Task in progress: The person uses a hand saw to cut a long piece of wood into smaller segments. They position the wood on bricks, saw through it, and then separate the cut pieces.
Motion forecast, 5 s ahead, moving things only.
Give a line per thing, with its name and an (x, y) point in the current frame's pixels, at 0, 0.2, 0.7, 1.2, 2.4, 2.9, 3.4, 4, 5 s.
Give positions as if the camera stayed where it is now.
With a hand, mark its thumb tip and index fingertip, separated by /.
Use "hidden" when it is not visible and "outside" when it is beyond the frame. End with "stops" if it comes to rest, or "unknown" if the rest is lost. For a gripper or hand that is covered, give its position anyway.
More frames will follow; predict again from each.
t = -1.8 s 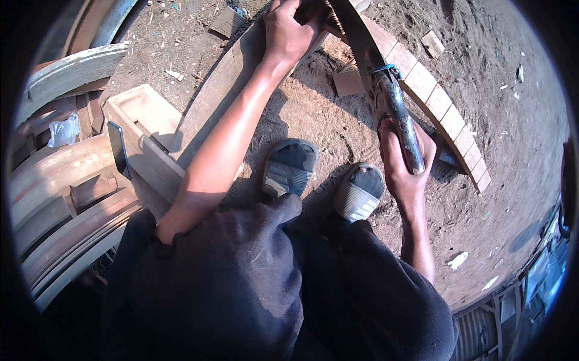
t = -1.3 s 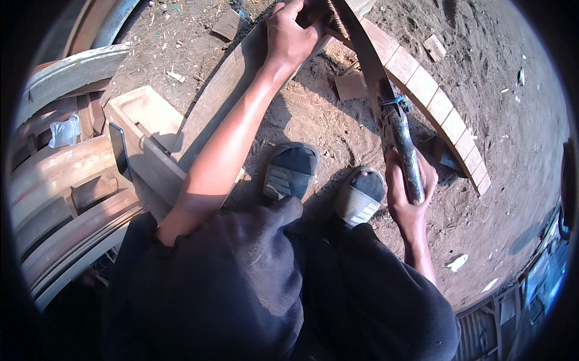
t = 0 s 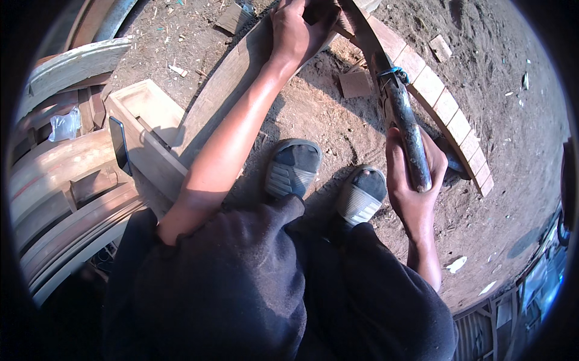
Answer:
hand saw with blue cord: (379, 61) (382, 63) (392, 100) (398, 104) (383, 69) (380, 73) (394, 84) (381, 47) (388, 69)
left hand: (335, 9)/(327, 5) (332, 8)/(322, 5) (325, 5)/outside (306, 25)/(326, 8) (302, 27)/(304, 29) (292, 31)/(294, 33) (305, 25)/(309, 26) (300, 25)/(300, 29) (306, 25)/(305, 29)
right hand: (393, 141)/(396, 132) (402, 136)/(407, 132) (402, 185)/(405, 182) (406, 186)/(408, 180) (394, 149)/(397, 144) (390, 153)/(393, 148) (403, 166)/(404, 158) (396, 116)/(396, 113) (401, 148)/(402, 143)

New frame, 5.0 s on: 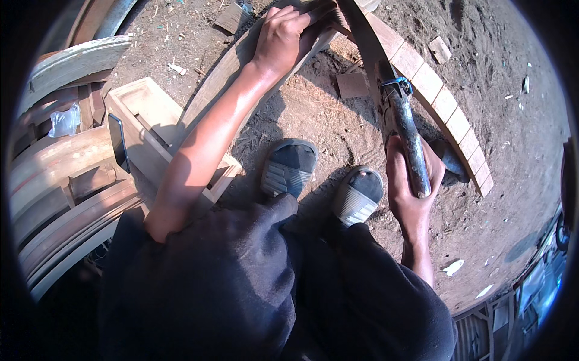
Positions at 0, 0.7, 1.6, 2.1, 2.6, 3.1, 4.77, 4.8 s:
hand saw with blue cord: (381, 68) (384, 74) (379, 62) (367, 37) (373, 49) (375, 61) (365, 28) (364, 26)
left hand: (299, 25)/(297, 29) (299, 23)/(293, 29) (296, 19)/(288, 25) (281, 21)/(288, 16) (305, 9)/(311, 3) (297, 5)/outside (323, 13)/outside (323, 13)/outside
right hand: (394, 148)/(396, 142) (395, 159)/(401, 153) (393, 152)/(409, 131) (384, 109)/(384, 108) (387, 123)/(388, 122) (390, 137)/(390, 135) (369, 92)/(390, 88) (367, 92)/(391, 85)

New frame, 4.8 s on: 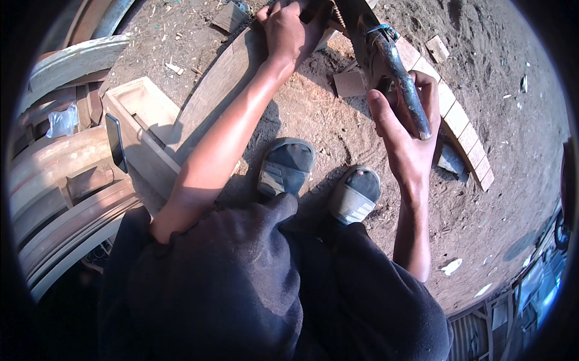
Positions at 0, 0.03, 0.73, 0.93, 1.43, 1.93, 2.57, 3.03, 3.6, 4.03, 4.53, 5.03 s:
hand saw with blue cord: (368, 27) (366, 25) (374, 37) (364, 23) (377, 51) (375, 52) (369, 43) (381, 62) (374, 38) (365, 26) (372, 48) (366, 28)
left hand: (326, 11)/outside (326, 11)/outside (321, 6)/outside (314, 3)/outside (325, 5)/outside (322, 7)/(318, 1) (331, 8)/(323, 0) (323, 4)/outside (321, 14)/(311, 3) (341, 17)/(326, 3) (289, 12)/(301, 4) (340, 15)/(324, 5)
right hand: (370, 91)/(391, 87) (369, 90)/(393, 84) (387, 108)/(386, 109) (387, 87)/(386, 99) (389, 127)/(387, 129) (387, 129)/(384, 132) (383, 121)/(383, 121) (392, 142)/(391, 140) (385, 114)/(386, 116) (377, 102)/(378, 105) (384, 127)/(382, 128) (364, 101)/(384, 103)

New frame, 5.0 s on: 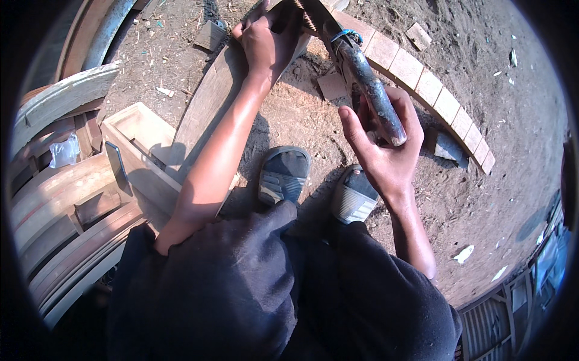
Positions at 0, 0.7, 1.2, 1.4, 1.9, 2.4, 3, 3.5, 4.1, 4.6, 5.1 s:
hand saw with blue cord: (334, 31) (342, 43) (337, 57) (347, 61) (338, 51) (354, 53) (348, 52) (343, 47) (350, 53) stops
dark blue smartphone: (119, 169) (119, 169) (119, 169) (119, 169) (119, 169) (116, 146) (123, 150) (131, 176) hidden hidden hidden
left hand: (311, 21)/(295, 13) (301, 18)/(292, 12) (290, 20)/(282, 13) (296, 19)/(285, 10) (283, 28)/(276, 12) (123, 139)/(107, 138) (129, 148)/(117, 143) (120, 163)/(118, 162) unknown
right hand: (343, 105)/(364, 104) (371, 107)/(373, 124) (357, 134)/(366, 148) (368, 136)/(376, 153) (362, 120)/(366, 137) (378, 120)/(376, 132) (372, 119)/(373, 132) (370, 119)/(367, 132) (374, 119)/(373, 134) (375, 120)/(375, 137) (373, 121)/(375, 140)

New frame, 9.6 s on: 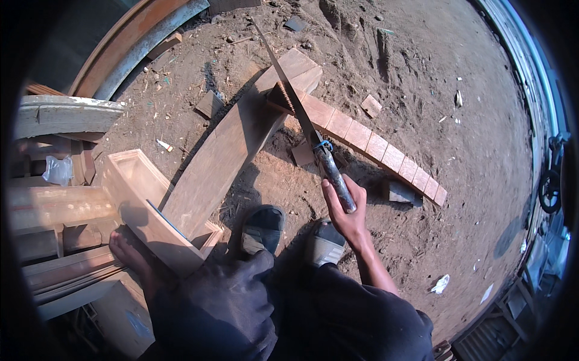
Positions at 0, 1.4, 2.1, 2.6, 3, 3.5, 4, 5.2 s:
hand saw with blue cord: (308, 128) (316, 135) (317, 140) (305, 128) (308, 128) (310, 133) (318, 149) (315, 149)
right hand: (324, 181)/(334, 194) (336, 185)/(340, 197) (334, 194)/(340, 205) (325, 175)/(329, 190) (326, 176)/(334, 192) (327, 183)/(336, 198) (335, 204)/(342, 214) (334, 198)/(337, 206)

